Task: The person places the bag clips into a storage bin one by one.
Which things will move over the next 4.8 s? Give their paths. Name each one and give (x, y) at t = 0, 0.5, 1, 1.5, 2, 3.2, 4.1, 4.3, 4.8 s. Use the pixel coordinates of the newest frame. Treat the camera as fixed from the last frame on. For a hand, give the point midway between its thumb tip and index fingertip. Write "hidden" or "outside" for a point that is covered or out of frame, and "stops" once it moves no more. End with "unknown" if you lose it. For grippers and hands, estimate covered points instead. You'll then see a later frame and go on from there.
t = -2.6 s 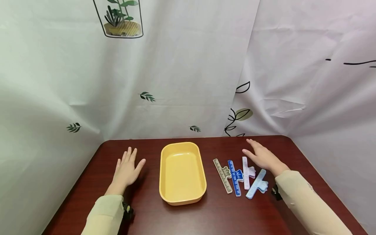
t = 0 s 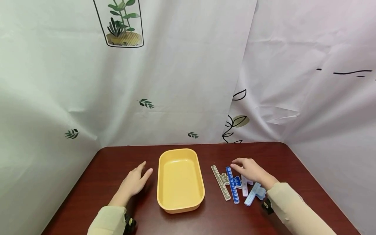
left hand: (144, 166) (147, 169) (150, 170) (152, 170) (154, 171) (156, 173) (156, 175) stops
right hand: (231, 166) (229, 168) (228, 170) (226, 172) (224, 173) (225, 183) (224, 176) stops

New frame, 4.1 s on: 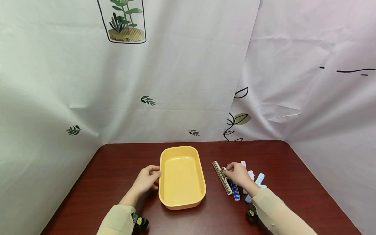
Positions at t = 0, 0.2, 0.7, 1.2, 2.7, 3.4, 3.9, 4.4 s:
translucent gray-brown bag clip: (223, 177) (222, 177) (221, 176) (219, 172) (213, 169) (210, 166) (208, 165) (205, 164)
right hand: (225, 174) (224, 174) (223, 173) (223, 170) (217, 167) (214, 165) (211, 163) (209, 163)

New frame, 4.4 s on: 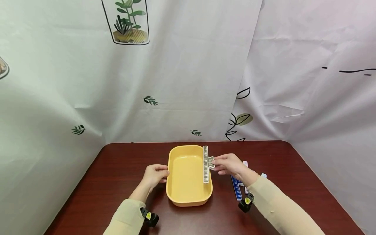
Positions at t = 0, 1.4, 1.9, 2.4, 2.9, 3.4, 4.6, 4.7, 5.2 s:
translucent gray-brown bag clip: (207, 164) (198, 169) (194, 172) (191, 174) (187, 177) (184, 179) (181, 181) stops
right hand: (211, 163) (201, 168) (197, 170) (193, 173) (190, 176) (187, 179) (184, 183) stops

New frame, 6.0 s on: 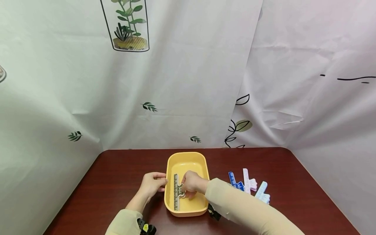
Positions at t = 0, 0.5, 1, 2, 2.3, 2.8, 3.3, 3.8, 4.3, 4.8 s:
right hand: (180, 193) (179, 192) (176, 191) (175, 192) (174, 193) (174, 192) (176, 192) (178, 189) (181, 188) (184, 185)

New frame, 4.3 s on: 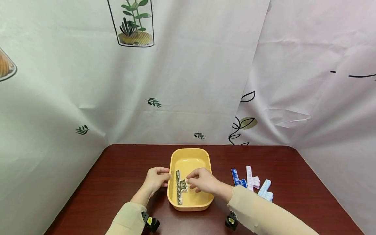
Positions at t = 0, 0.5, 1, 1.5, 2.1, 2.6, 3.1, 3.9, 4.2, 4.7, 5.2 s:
right hand: (184, 183) (187, 181) (190, 180) (194, 180) (198, 180) (202, 180) (206, 179) (212, 179) (214, 180) (217, 181) (221, 181)

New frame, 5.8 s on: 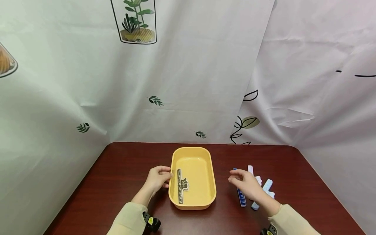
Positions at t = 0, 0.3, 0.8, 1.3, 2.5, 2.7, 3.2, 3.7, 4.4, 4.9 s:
dark blue bag clip: (241, 193) (241, 193) (241, 193) (241, 193) (241, 193) (241, 193) (245, 186) (246, 187) (246, 189) (246, 192)
right hand: (228, 178) (231, 179) (235, 180) (237, 183) (240, 182) (242, 183) (243, 187) (240, 184) stops

